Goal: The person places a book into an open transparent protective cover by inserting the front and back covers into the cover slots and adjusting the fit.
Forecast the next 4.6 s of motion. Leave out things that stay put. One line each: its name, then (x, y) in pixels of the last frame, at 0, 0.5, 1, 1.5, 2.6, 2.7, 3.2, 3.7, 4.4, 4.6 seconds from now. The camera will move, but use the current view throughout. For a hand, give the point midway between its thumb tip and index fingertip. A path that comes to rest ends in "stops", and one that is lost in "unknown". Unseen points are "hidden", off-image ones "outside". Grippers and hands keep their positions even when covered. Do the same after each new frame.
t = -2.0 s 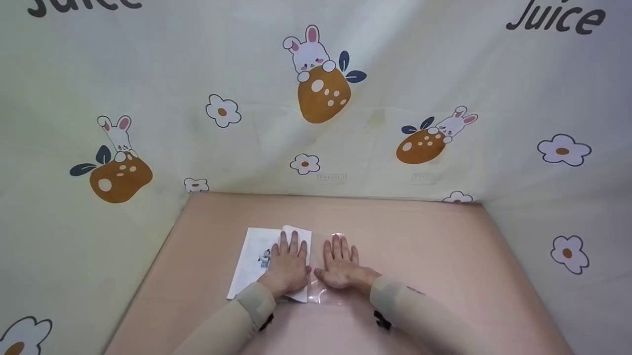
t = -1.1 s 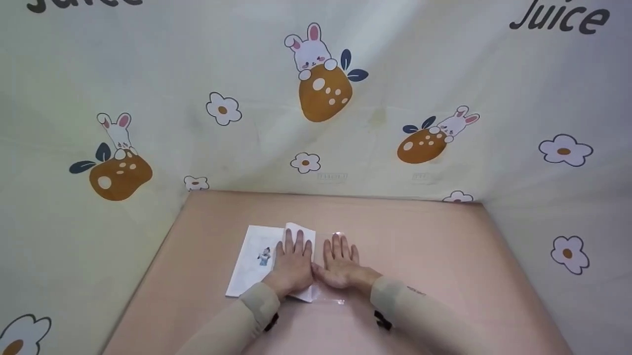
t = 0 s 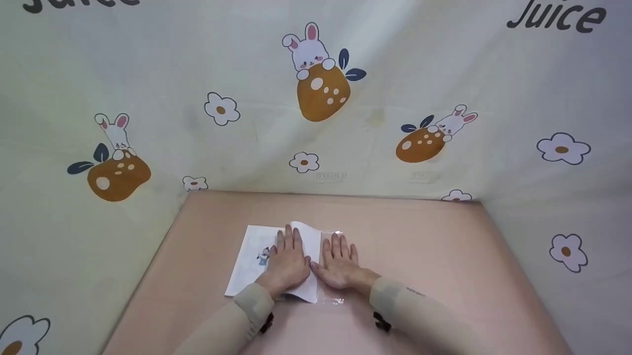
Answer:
transparent book cover: (326, 268) (330, 269) (331, 268) (331, 269) (331, 263) (330, 263) (326, 256) (320, 253) (284, 262) (279, 261)
left hand: (298, 246) (296, 244) (298, 247) (308, 251) (305, 247) (306, 247) (318, 246) (311, 243) (292, 246) (281, 244)
right hand: (314, 254) (316, 253) (317, 252) (316, 252) (334, 251) (332, 253) (323, 244) (325, 239) (336, 245) (340, 246)

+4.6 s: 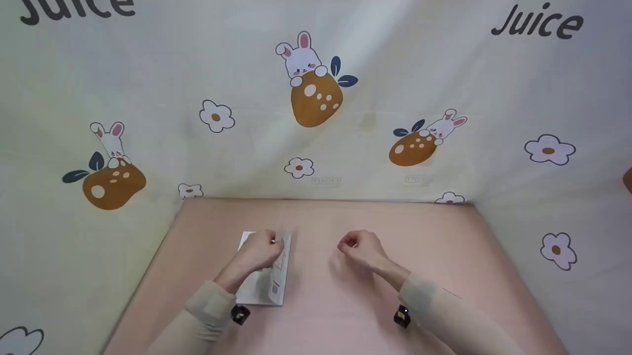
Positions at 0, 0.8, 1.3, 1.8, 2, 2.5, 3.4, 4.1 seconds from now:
illustrated paperback book: (263, 270) (260, 263) (259, 267) (260, 267) (260, 266) (260, 267) (261, 268) (257, 258)
transparent book cover: (275, 266) (260, 263) (259, 267) (260, 267) (260, 266) (260, 267) (261, 268) (257, 258)
left hand: (277, 249) (240, 258) (230, 266) (234, 265) (242, 259) (264, 263) (277, 270) (274, 253)

